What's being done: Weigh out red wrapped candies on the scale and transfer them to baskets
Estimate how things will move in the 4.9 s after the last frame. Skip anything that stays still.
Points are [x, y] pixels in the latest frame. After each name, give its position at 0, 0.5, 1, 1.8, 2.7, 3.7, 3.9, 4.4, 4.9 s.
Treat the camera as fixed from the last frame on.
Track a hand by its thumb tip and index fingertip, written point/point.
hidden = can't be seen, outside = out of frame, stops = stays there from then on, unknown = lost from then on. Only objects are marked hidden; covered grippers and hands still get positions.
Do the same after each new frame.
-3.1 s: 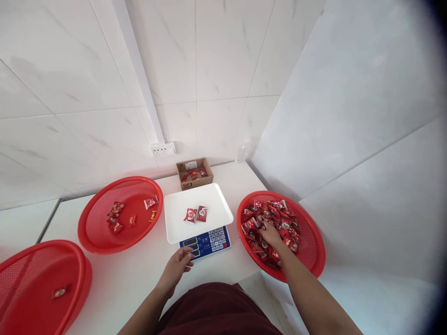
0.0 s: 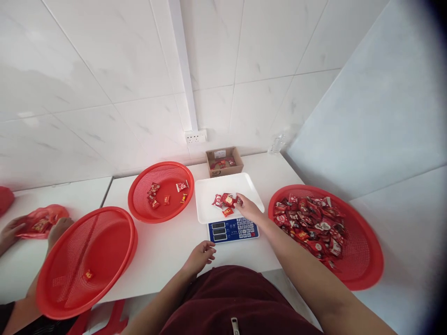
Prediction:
red plastic basket: [161, 192] [161, 192] [161, 192] [160, 194] [141, 269] [90, 272] stops
red plastic basket: [87, 262] [87, 262] [87, 262] [87, 262] [100, 212] [152, 197] stops
red and white wrapped candy: [218, 200] [218, 200] [218, 200] [218, 200] [218, 200] [218, 200] [215, 200] [209, 198] [169, 195]
red and cream wrapped candy: [229, 199] [229, 200] [229, 200] [229, 200] [229, 200] [229, 200] [229, 200] [211, 195] [173, 189]
left hand: [218, 249]/[216, 247] [215, 250]/[214, 248] [214, 252]/[213, 249] [145, 216]/[122, 215] [118, 230]/[127, 214] [199, 211]/[201, 200] [226, 208]/[230, 196] [212, 196]/[213, 192] [188, 190]/[180, 182]
right hand: [235, 203]/[235, 193] [293, 216]/[293, 212] [283, 234]/[282, 230] [281, 232]/[281, 229] [282, 233]/[281, 231] [281, 233]/[276, 231] stops

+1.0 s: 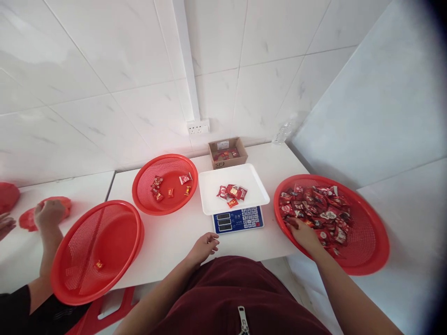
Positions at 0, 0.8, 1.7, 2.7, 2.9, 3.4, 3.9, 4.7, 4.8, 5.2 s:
red plastic basket: [165, 184] [164, 187] [149, 259] [100, 263] stops
red plastic basket: [98, 252] [98, 252] [104, 205] [156, 190] stops
red and white wrapped candy: [223, 192] [223, 192] [223, 192] [223, 192] [220, 191] [213, 190] [173, 187] [171, 197] [171, 197] hidden
dark red wrapped candy: [236, 190] [236, 190] [236, 190] [236, 190] [236, 190] [236, 190] [236, 190] [231, 184] [230, 183] [183, 186]
red wrapped candy with white lettering: [242, 193] [242, 193] [242, 193] [242, 193] [242, 193] [242, 193] [242, 193] [229, 186] [227, 185] [178, 188]
small orange-red candy: [232, 202] [232, 202] [232, 202] [232, 202] [232, 202] [232, 202] [232, 202] [223, 190] [222, 189] [192, 189]
red and cream wrapped candy: [233, 190] [233, 190] [233, 190] [233, 190] [233, 190] [215, 187] [176, 181] hidden hidden hidden
left hand: [220, 242]/[219, 239] [150, 209]/[127, 208] [124, 222]/[131, 207] [203, 202]/[205, 191] [231, 198]/[234, 187] [216, 187]/[217, 183] [191, 182]/[183, 174] unknown
right hand: [288, 223]/[286, 220] [286, 221]/[286, 219] [287, 222]/[286, 221] [286, 222]/[281, 220] [287, 223]/[280, 221] [284, 224]/[277, 223] [284, 223]/[278, 221] [285, 222]/[279, 220] [285, 222]/[279, 219] [293, 218]/[289, 213]

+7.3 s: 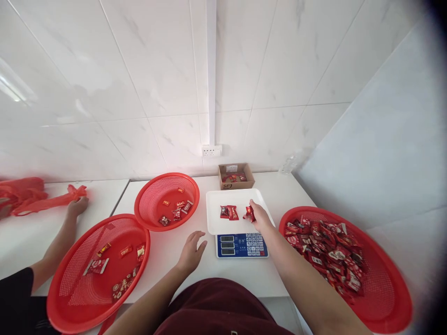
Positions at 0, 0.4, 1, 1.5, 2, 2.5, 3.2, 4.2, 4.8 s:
left hand: [204, 241]/[205, 235] [205, 243]/[206, 237] [206, 245]/[208, 239] [207, 248]/[209, 241] [207, 248]/[209, 241] [204, 247]/[206, 241] [204, 250]/[206, 244] [214, 254]/[217, 251] [224, 259]/[227, 255]
right hand: [250, 197]/[250, 205] [253, 196]/[252, 204] [247, 203]/[250, 201] [247, 214]/[245, 209] [245, 217]/[242, 210] [248, 221]/[247, 212] [223, 221]/[222, 217] [322, 260]/[319, 258] [313, 261]/[319, 255]

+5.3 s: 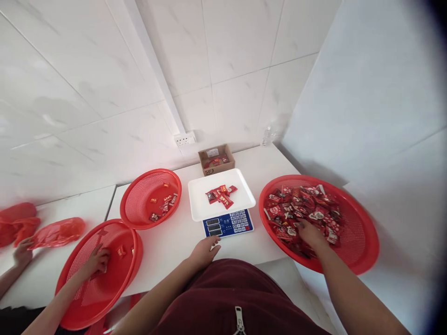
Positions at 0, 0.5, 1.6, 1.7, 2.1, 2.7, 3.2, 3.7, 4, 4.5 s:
red plastic basket: [99, 274] [99, 274] [99, 274] [99, 274] [99, 274] [99, 274] [86, 278] [98, 225] [140, 201] [160, 200]
red plastic basket: [151, 199] [151, 199] hidden hidden [152, 203] [152, 202] [159, 213] [146, 264] [112, 289] [91, 255]
left hand: [219, 247]/[222, 241] [224, 256]/[226, 249] unknown
right hand: [296, 223]/[297, 220] [289, 226]/[294, 221] [272, 233]/[274, 228] [272, 233]/[274, 229] [272, 233]/[273, 233] stops

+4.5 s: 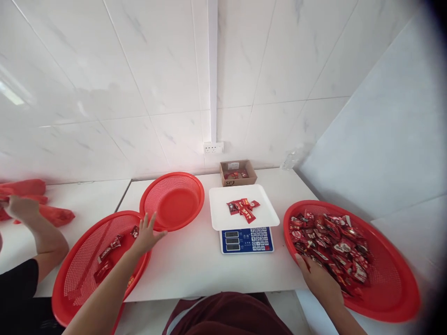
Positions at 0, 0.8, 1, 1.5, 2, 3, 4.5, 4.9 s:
handful of red wrapped candies: [243, 208] [243, 208] [243, 208] [243, 208] [248, 208] [248, 204] [191, 187] [191, 187]
left hand: [160, 229]/[153, 212] [165, 228]/[172, 214] [210, 223]/[214, 208] [226, 206]/[232, 201] [233, 211]/[241, 203] [223, 201]/[218, 196] [216, 221]/[214, 220] [210, 219]/[207, 218]
right hand: [297, 257]/[296, 260] [298, 256]/[296, 260] [297, 255]/[296, 260] [298, 255]/[295, 258] [264, 228]/[261, 222] [245, 208]/[240, 208] [251, 209]/[246, 210] [232, 190]/[230, 179]

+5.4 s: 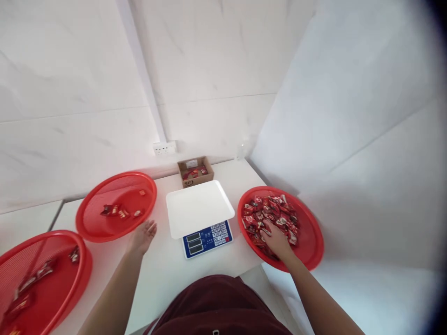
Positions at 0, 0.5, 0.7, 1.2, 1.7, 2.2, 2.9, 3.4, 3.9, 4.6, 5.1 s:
bunch of red candy packets: hidden hidden [269, 236] [250, 214] [207, 211] stops
long red wrapped candy: hidden hidden hidden hidden hidden hidden hidden hidden hidden [252, 217] [226, 208]
left hand: [150, 223]/[149, 221] [188, 235]/[188, 231] [194, 235]/[194, 232] [214, 234]/[215, 234] [199, 220]/[197, 219] [193, 229]/[190, 227] [194, 235]/[193, 233] [195, 237]/[195, 236] [199, 236]/[199, 235] [200, 242]/[200, 240] [194, 251]/[193, 247]

